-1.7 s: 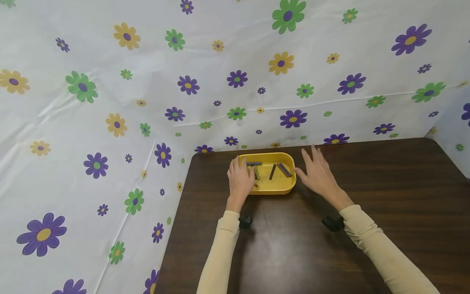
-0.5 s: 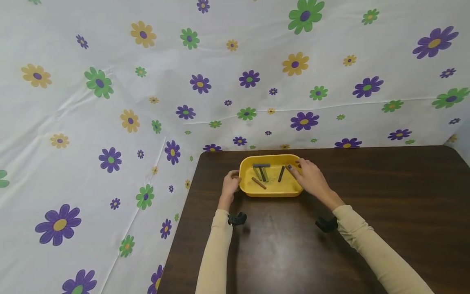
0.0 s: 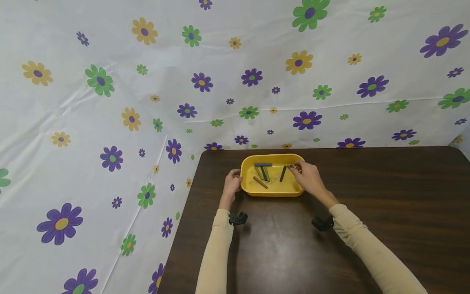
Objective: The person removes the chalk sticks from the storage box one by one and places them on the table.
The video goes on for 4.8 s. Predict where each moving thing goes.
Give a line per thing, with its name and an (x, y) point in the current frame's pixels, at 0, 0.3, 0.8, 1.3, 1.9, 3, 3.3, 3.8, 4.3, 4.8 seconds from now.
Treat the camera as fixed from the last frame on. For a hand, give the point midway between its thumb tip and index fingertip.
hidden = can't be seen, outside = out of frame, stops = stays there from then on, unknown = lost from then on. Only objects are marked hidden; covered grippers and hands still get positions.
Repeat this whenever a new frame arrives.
dark green chalk stick: (283, 173) (283, 173) (283, 173) (283, 173) (279, 170) (273, 173) (271, 171) (281, 162) (299, 161) (314, 164)
right hand: (293, 167) (290, 168) (283, 170) (283, 171) (280, 170) (274, 170) (272, 167) (282, 157) (301, 155) (316, 160)

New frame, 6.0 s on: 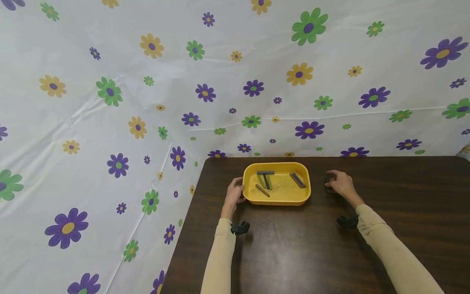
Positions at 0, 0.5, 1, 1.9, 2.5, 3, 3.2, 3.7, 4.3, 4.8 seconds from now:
right hand: (329, 179) (331, 180) (334, 173) (327, 164) (312, 161) (302, 165) (298, 166) (290, 169) (281, 172) (273, 177)

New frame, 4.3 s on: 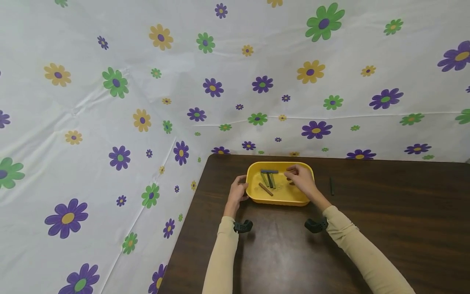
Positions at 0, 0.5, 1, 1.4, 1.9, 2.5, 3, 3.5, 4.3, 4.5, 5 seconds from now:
brown chalk stick: (266, 189) (266, 189) (266, 189) (266, 189) (263, 187) (259, 184) (260, 187) (263, 182) (292, 167) (299, 167) (314, 169)
right hand: (287, 172) (278, 177) (269, 182) (262, 187) (259, 188) (259, 186) (258, 184) (261, 177) (292, 163) (298, 161) (315, 162)

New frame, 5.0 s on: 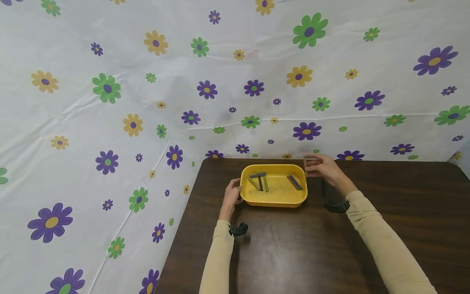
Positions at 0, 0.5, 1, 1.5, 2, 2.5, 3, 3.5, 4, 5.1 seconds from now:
brown chalk stick: (305, 169) (322, 171) (332, 180) (330, 185) (327, 187) stops
right hand: (306, 162) (324, 167) (334, 176) (332, 182) (332, 182) (332, 176) (327, 168) (317, 162) (307, 161) (281, 177)

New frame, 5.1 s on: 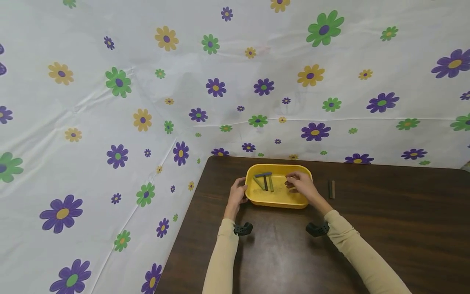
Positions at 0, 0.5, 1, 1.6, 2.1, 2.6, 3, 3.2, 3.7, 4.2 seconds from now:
olive yellow chalk stick: (271, 184) (271, 184) (271, 184) (271, 184) (271, 184) (271, 184) (272, 185) (272, 184) (275, 177) (289, 167)
right hand: (287, 178) (281, 181) (276, 181) (272, 182) (270, 182) (273, 183) (272, 180) (271, 179) (274, 172) (289, 163)

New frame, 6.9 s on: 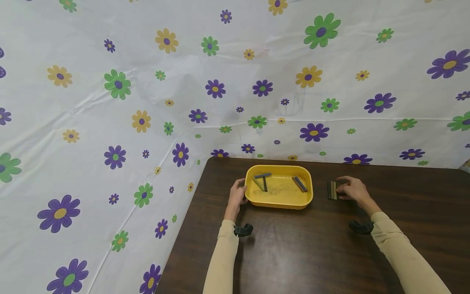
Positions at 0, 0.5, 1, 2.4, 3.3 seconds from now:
right hand: (341, 186) (341, 183) (340, 178) (322, 168) (295, 168)

